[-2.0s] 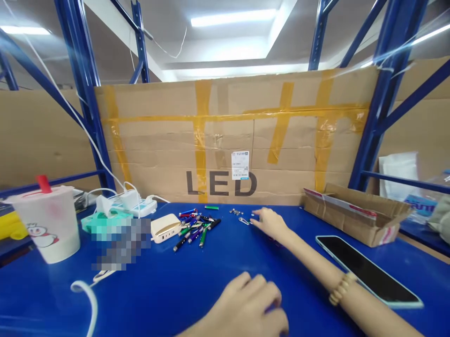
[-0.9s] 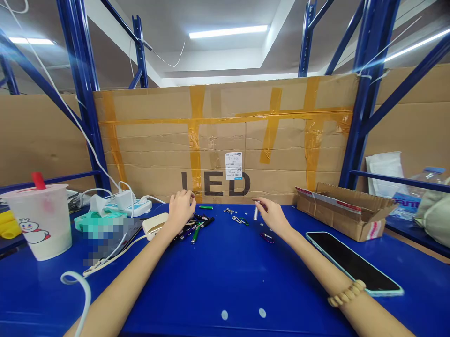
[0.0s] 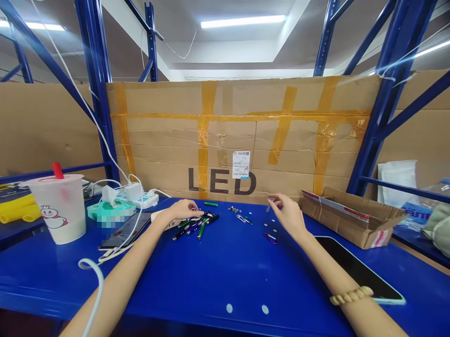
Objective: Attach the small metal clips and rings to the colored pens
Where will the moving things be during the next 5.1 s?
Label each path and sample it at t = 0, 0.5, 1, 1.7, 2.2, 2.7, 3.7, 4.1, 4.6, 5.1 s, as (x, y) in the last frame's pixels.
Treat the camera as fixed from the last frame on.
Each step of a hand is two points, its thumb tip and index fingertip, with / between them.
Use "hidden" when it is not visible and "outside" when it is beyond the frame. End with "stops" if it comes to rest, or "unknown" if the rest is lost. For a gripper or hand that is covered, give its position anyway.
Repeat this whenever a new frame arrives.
silver-white pen barrel: (269, 207) (236, 212) (231, 221) (230, 225) (232, 215) (233, 214) (237, 218) (236, 217) (228, 211) (224, 209)
left hand: (202, 211)/(197, 211) (236, 219)/(233, 215) (239, 221)/(223, 233) (238, 226)/(222, 239) (234, 216)/(232, 217) (239, 214)/(235, 215) (242, 218)/(235, 224) (242, 218)/(234, 222) (234, 211)/(228, 216) (231, 206)/(227, 214)
right hand: (270, 200)/(269, 198) (244, 209)/(243, 202) (240, 215)/(240, 205) (235, 215)/(232, 217) (241, 216)/(238, 214) (239, 218)/(240, 216) (245, 213)/(243, 212) (250, 216)/(245, 213) (253, 214)/(249, 212) (237, 218)/(238, 208)

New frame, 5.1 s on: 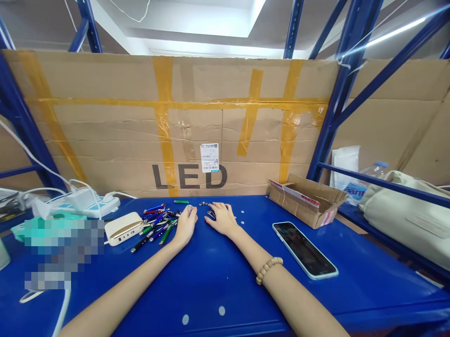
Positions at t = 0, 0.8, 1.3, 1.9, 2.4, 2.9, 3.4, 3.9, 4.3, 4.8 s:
silver-white pen barrel: (190, 210) (192, 214) (194, 217) (199, 217) (198, 217) (189, 214) (191, 215) (196, 217) stops
left hand: (197, 206)/(194, 215) (199, 211)/(194, 222) (201, 212)/(196, 223) (204, 213)/(198, 225) (203, 215)/(198, 225) (193, 211)/(192, 221) (196, 211)/(194, 222) (199, 213)/(196, 225) (196, 219)/(199, 225) (196, 220)/(198, 226)
right hand: (205, 216)/(208, 205) (203, 219)/(207, 202) (215, 212)/(212, 204) (210, 216)/(210, 215) (206, 218)/(206, 215) (210, 217)/(210, 212) (210, 217)/(210, 215) (210, 215)/(211, 216) (200, 217)/(198, 217) (198, 217)/(197, 218)

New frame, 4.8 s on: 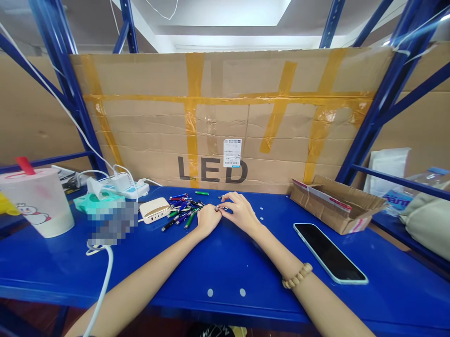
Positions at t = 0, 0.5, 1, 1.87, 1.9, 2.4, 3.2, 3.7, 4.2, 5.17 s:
right hand: (221, 207)/(219, 208) (222, 210)/(219, 210) (226, 209)/(222, 200) (154, 209)/(152, 196) (143, 212)/(140, 195) (88, 240)/(99, 208) (242, 197)/(239, 196) (238, 216)/(241, 217) (242, 203)/(244, 199) (232, 197)/(234, 190)

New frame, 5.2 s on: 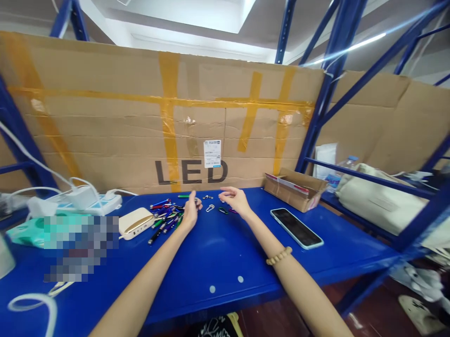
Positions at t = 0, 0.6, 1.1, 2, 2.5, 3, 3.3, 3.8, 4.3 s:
silver-white pen barrel: hidden (202, 208) (206, 209) (213, 215) (209, 211) (207, 214) (207, 213) (206, 213) (203, 215)
right hand: (219, 196)/(220, 189) (215, 199)/(213, 191) (222, 195)/(220, 188) (224, 198)/(222, 192) (218, 198)/(214, 189) (212, 212)/(208, 202) (213, 208)/(209, 199) (230, 199)/(226, 194) (212, 203)/(210, 196)

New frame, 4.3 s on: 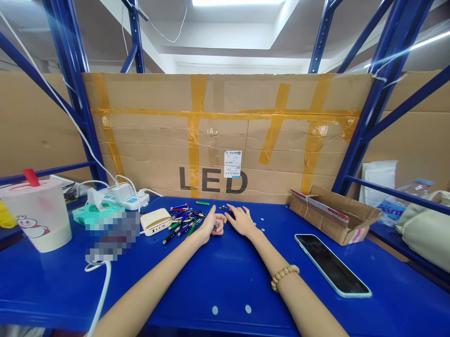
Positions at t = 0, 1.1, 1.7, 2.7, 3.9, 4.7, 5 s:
silver-white pen barrel: (216, 225) (219, 216) (218, 214) (218, 215) (218, 215) (221, 218) (224, 220)
left hand: (216, 204)/(224, 221) (220, 224)/(225, 210) (222, 212)/(221, 217) (221, 214)/(222, 215) (221, 214)/(221, 219) (225, 216)/(216, 225) (228, 220)/(220, 227)
right hand: (227, 214)/(226, 206) (233, 221)/(236, 218) (228, 207)/(227, 205) (221, 213)/(219, 207) (227, 208)/(226, 202) (249, 219)/(248, 216) (246, 219)/(247, 218)

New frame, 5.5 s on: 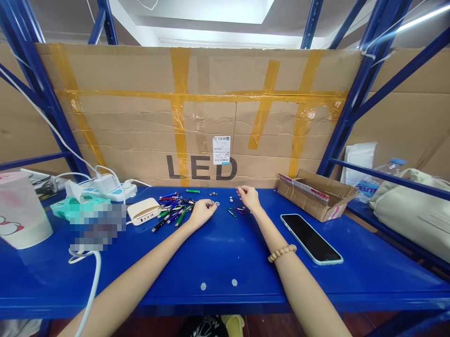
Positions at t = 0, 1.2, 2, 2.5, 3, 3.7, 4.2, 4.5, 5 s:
silver-white pen barrel: (212, 204) (211, 210) (202, 197) (199, 196) (201, 194) (201, 194) (203, 194) stops
silver metal pen clip: (216, 205) (216, 205) (216, 205) (214, 208) (212, 198) (212, 193) (215, 199) (214, 197) (214, 203)
left hand: (215, 204)/(208, 210) (212, 210)/(209, 217) (204, 197)/(201, 205) (204, 197)/(198, 202) (208, 191)/(204, 198) (213, 191)/(207, 198) (213, 190)/(208, 198) (212, 193)/(207, 199) (212, 197)/(205, 201)
right hand: (239, 188)/(235, 190) (212, 210)/(211, 203) (222, 202)/(220, 198) (217, 208)/(217, 208) (213, 198)/(213, 198) (211, 197)/(211, 191) (212, 199)/(213, 206) (210, 202)/(207, 193) (216, 207)/(218, 212)

